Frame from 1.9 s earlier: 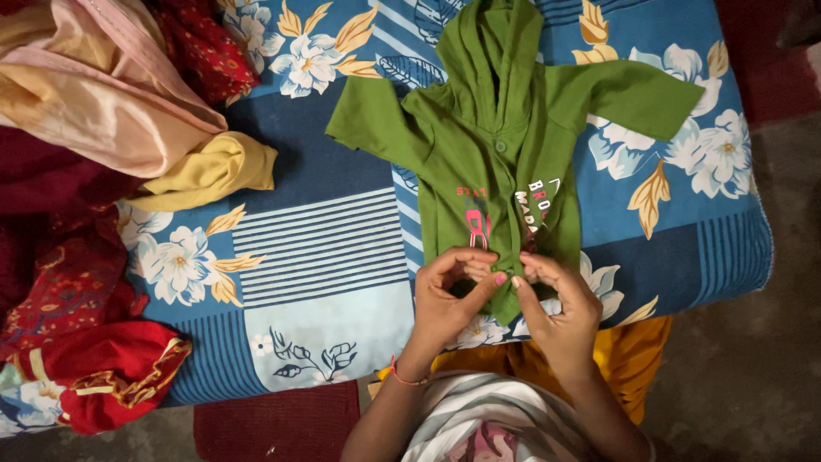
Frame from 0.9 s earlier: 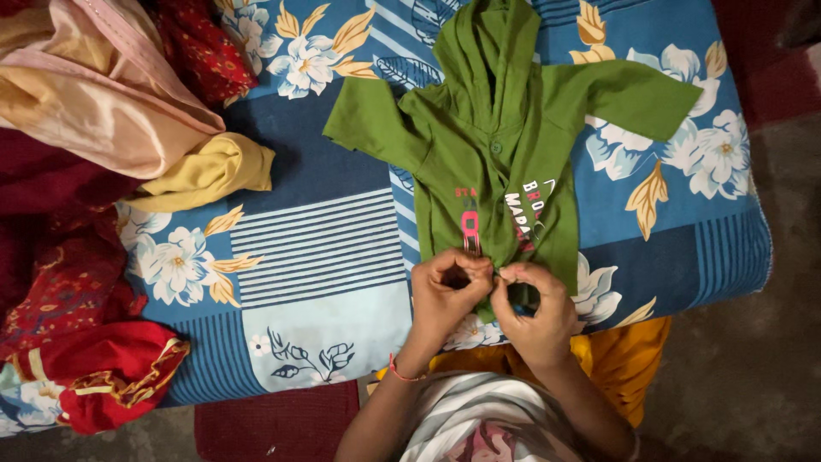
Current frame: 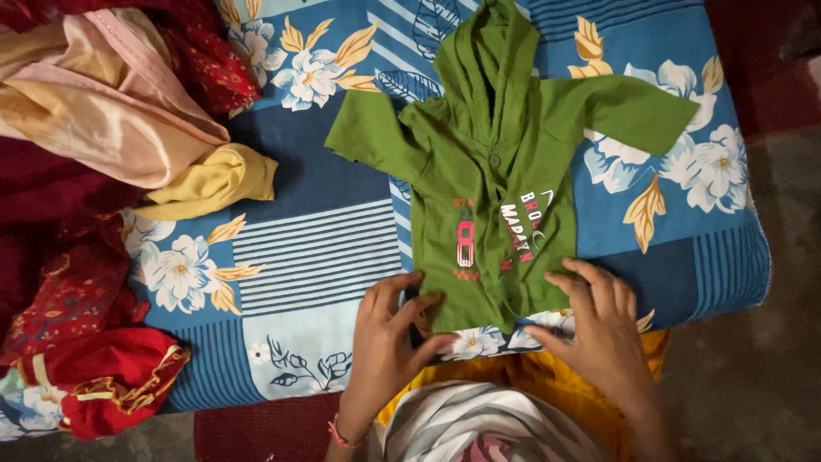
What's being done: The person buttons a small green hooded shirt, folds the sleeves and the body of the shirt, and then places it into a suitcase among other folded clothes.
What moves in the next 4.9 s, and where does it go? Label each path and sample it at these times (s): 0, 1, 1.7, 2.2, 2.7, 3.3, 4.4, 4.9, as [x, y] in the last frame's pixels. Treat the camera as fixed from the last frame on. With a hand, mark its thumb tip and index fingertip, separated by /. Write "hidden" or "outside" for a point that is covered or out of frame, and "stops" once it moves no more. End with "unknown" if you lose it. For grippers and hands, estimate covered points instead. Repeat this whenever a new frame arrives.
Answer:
small green hooded shirt: [494, 182] [491, 179] [497, 177] [541, 316] [519, 277] [448, 109] [445, 89] [444, 98]
left hand: [447, 335]/[435, 296] [423, 324]/[418, 305] [405, 309]/[410, 293] [298, 397]/[268, 373] [334, 214]/[321, 198] [364, 213]/[302, 146] [211, 174]/[187, 168] [230, 123]/[214, 153]
right hand: [533, 323]/[553, 277] [555, 274]/[558, 264] [658, 287]/[656, 273] [661, 262]/[681, 235] [640, 120]/[715, 66] [556, 183]/[581, 128] [705, 102]/[717, 78] [708, 78]/[734, 40]

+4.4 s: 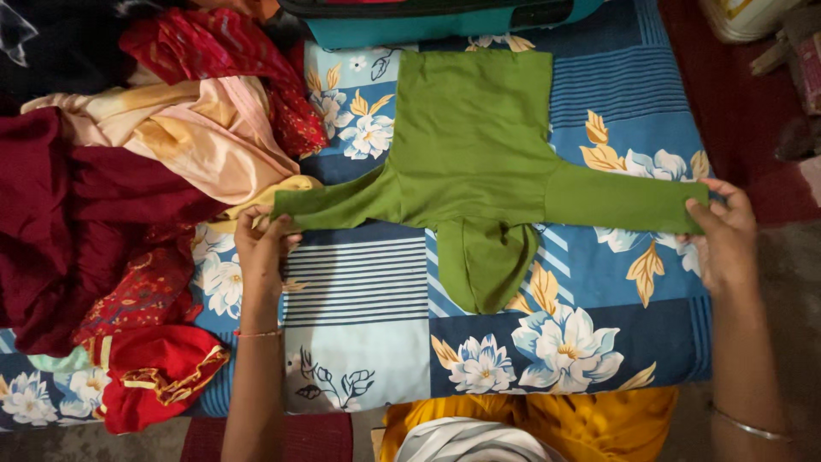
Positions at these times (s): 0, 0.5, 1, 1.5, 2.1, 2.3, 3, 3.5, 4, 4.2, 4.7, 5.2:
left hand: [287, 215]/[270, 208] [317, 176]/[301, 196] [436, 169]/[418, 180] [341, 167]/[329, 185] [443, 187]/[417, 160] [427, 188]/[407, 179] [402, 186]/[384, 175] [418, 203]/[400, 169] [427, 175]/[416, 156] [470, 140]/[482, 124] [451, 157]/[449, 138] [404, 172]/[396, 157]
right hand: [692, 200]/[702, 183] [683, 179]/[701, 154] [481, 182]/[485, 151] [409, 197]/[413, 162] [553, 104]/[575, 88] [538, 96]/[556, 66] [511, 102]/[517, 69] [479, 243]/[484, 181] [497, 219]/[492, 181] [497, 197]/[514, 139] [514, 127]/[513, 101] [511, 132]/[512, 81]

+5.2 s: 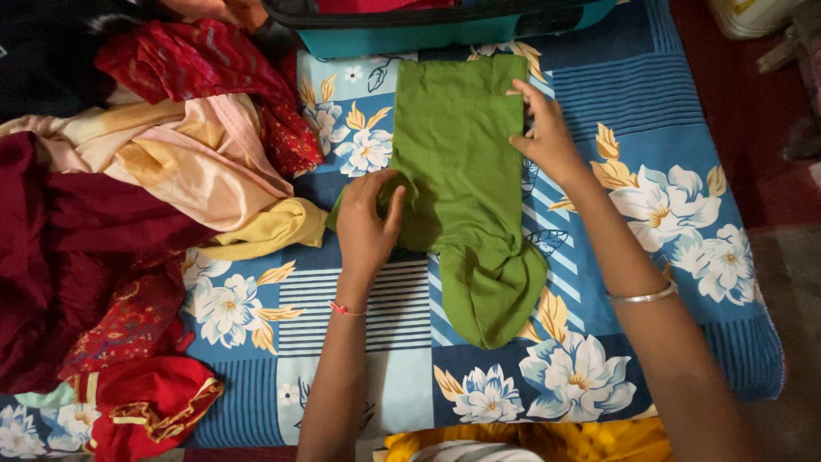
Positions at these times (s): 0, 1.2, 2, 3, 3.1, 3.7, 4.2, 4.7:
small green hooded shirt: [464, 193] [460, 195] [482, 200] [484, 195] [492, 198] [485, 203] [480, 201] [478, 205]
left hand: [399, 189]/[390, 173] [375, 198]/[348, 176] [534, 274]/[528, 262] [497, 250]/[501, 210] [456, 239]/[467, 206] [456, 247]/[438, 186] [441, 231]/[425, 165] [425, 197]/[412, 174]
right hand: [512, 139]/[513, 85] [417, 94]/[407, 91] [433, 74]/[437, 77] [541, 225]/[531, 208] [546, 231]/[547, 221] [481, 134]/[483, 109] [467, 130]/[467, 82] [505, 139]/[515, 97]

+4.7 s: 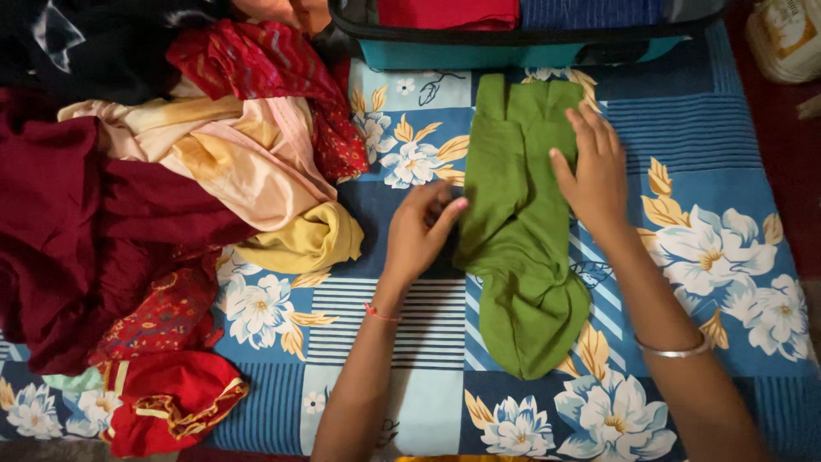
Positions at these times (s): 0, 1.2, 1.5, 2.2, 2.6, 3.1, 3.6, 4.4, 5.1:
small green hooded shirt: [521, 221] [523, 242] [521, 240] [519, 247] [524, 247] [521, 248] [530, 200] [527, 220] [520, 243]
left hand: [468, 208]/[456, 184] [492, 160]/[495, 152] [482, 167]/[480, 157] [451, 196]/[479, 171] [459, 235]/[498, 200] [478, 308]/[505, 291] [491, 191]/[485, 180] [493, 289]/[519, 246] [491, 180]/[472, 154]
right hand: [552, 157]/[568, 117] [585, 179]/[557, 139] [568, 188]/[546, 154] [564, 209]/[533, 180] [586, 247]/[547, 234] [560, 334]/[529, 311] [585, 168]/[571, 153] [582, 298]/[568, 268] [561, 191]/[562, 170]

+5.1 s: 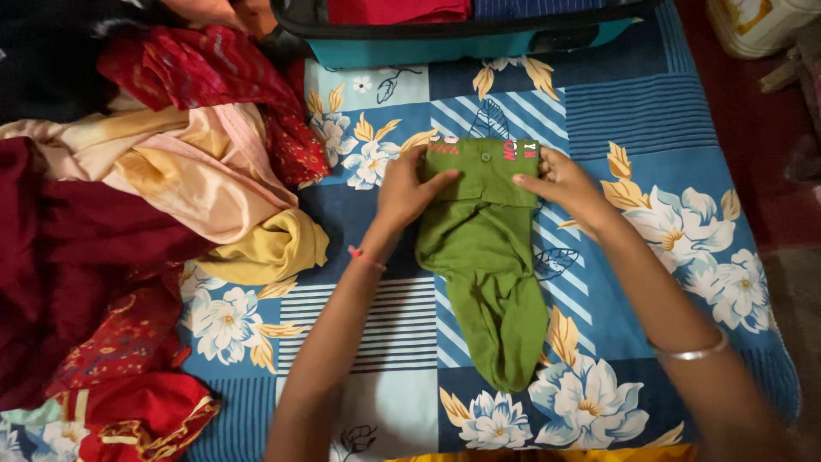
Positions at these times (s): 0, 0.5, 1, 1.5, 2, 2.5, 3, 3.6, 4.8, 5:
small green hooded shirt: [485, 237] [501, 292] [492, 325] [500, 326] [491, 325] [489, 329] [496, 326] [497, 319] [494, 309] [495, 309]
left hand: [451, 177]/[430, 151] [462, 298]/[451, 281] [452, 369]/[456, 355] [514, 278]/[502, 262] [494, 251]/[507, 243] [493, 266]/[511, 272] [512, 259]/[518, 249] [438, 292]/[420, 250] [536, 322]/[497, 250] [530, 338]/[480, 265]
right hand: [520, 183]/[520, 161] [542, 284]/[560, 279] [541, 350]/[535, 350] [529, 304]/[536, 282] [534, 277]/[540, 268] [529, 300]/[541, 288] [543, 285]/[549, 270] [539, 318]/[553, 272] [486, 312]/[495, 259] [487, 324]/[501, 267]

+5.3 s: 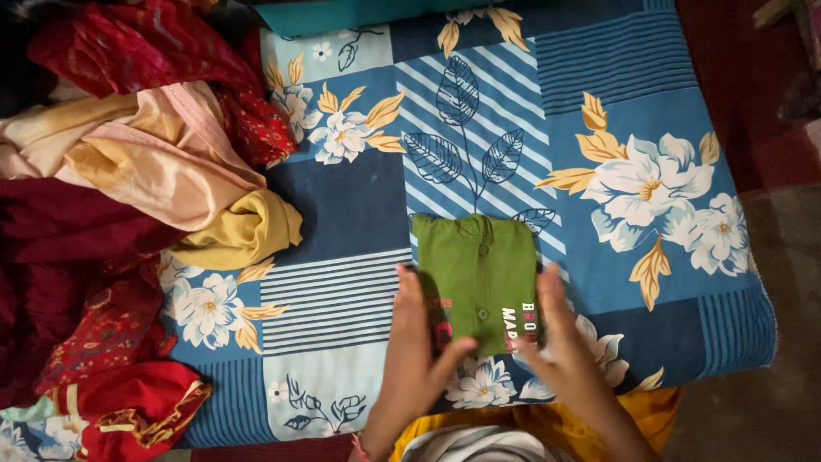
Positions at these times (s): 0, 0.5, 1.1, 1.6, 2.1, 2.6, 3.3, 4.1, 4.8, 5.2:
small green hooded shirt: [477, 282] [472, 284] [479, 282] [479, 280] [482, 264] [524, 255] [520, 209] outside outside outside
left hand: [467, 337]/[409, 271] [440, 276]/[398, 236] [426, 236]/[407, 207] [452, 283]/[413, 233] [441, 266]/[423, 215] [473, 260]/[429, 193] [604, 235]/[546, 148] outside outside outside
right hand: [519, 333]/[543, 272] [549, 279]/[528, 246] [549, 307]/[537, 268] [539, 284]/[519, 252] [569, 256]/[539, 246] [621, 219]/[563, 189] [609, 184]/[555, 152] outside outside outside

